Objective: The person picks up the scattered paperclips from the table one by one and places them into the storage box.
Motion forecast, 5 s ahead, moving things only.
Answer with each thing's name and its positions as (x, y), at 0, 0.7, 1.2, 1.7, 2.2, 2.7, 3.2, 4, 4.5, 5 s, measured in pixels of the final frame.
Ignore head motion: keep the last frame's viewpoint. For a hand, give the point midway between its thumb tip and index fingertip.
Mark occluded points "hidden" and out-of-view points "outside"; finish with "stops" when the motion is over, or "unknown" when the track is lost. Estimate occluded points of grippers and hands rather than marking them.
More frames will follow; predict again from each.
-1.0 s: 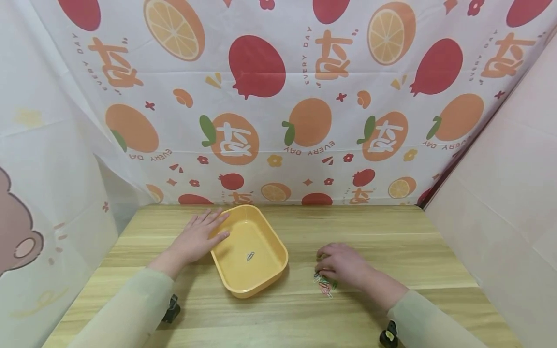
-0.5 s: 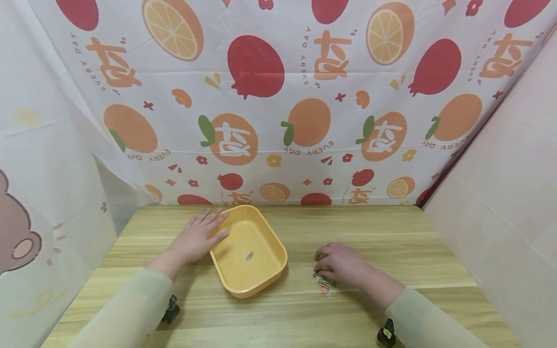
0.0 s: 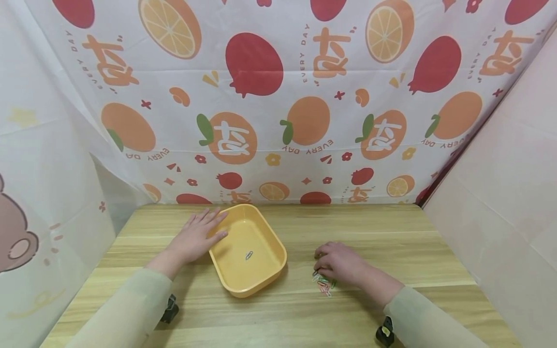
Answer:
red paperclip: hidden (316, 273) (316, 272) (316, 271) (316, 268) (314, 263) (310, 254) (304, 245) (294, 243) (283, 241)
right hand: (302, 273) (304, 273) (303, 272) (304, 270) (302, 267) (300, 262) (297, 255) (290, 244) (281, 241) (269, 240)

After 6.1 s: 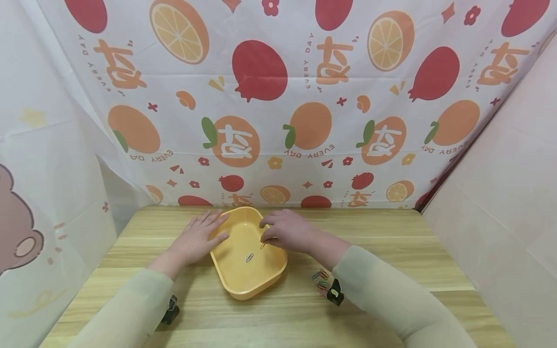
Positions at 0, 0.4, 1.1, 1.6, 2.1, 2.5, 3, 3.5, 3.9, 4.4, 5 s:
red paperclip: (262, 246) (258, 249) (250, 255) stops
right hand: (249, 245) (244, 248) (234, 257) (234, 263) (233, 260) (231, 257) (234, 251) (245, 247) (261, 249) (283, 258) (303, 273)

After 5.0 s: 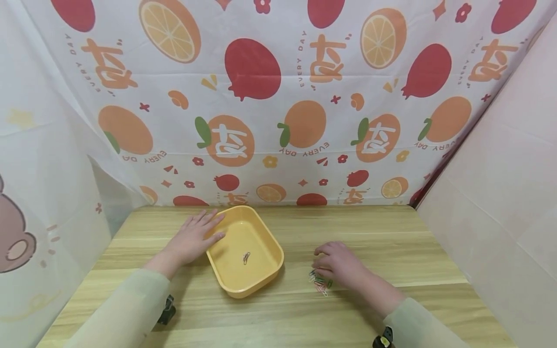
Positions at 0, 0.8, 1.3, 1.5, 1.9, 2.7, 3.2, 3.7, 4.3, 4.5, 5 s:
right hand: (300, 271) (306, 273) (305, 270) (304, 269) (304, 270) (307, 271) (311, 272) (313, 274) (312, 273) (312, 272) (312, 267)

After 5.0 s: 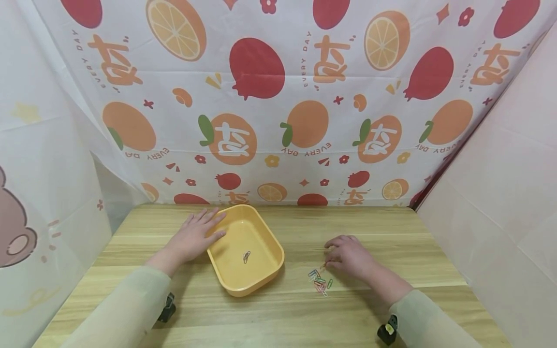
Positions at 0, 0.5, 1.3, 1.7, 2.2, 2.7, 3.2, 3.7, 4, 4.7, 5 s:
orange-red paperclip: (323, 265) (322, 258) (317, 252) (309, 246) (290, 241) (267, 241) (256, 246) (250, 251) (247, 254) (241, 260) (240, 260)
right hand: (312, 266) (310, 258) (306, 253) (297, 247) (277, 242) (256, 242) (244, 245) (236, 255) (234, 257) (230, 259) (230, 259)

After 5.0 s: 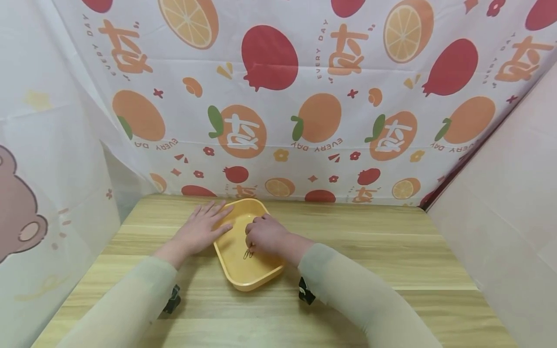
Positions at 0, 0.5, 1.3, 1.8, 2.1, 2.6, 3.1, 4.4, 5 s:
right hand: (236, 253) (235, 252) (238, 243) (250, 241) (261, 241) (285, 248) (305, 264) (321, 280) (321, 281)

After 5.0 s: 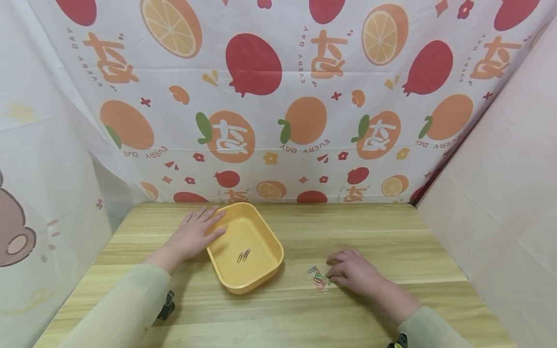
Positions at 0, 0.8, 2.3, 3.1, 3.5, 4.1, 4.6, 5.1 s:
green paperclip: (328, 280) (332, 280) (326, 266) (313, 258) (302, 253) (281, 249) (266, 248) (255, 248)
right hand: (314, 280) (320, 281) (313, 266) (300, 260) (289, 254) (270, 250) (253, 249) (242, 248)

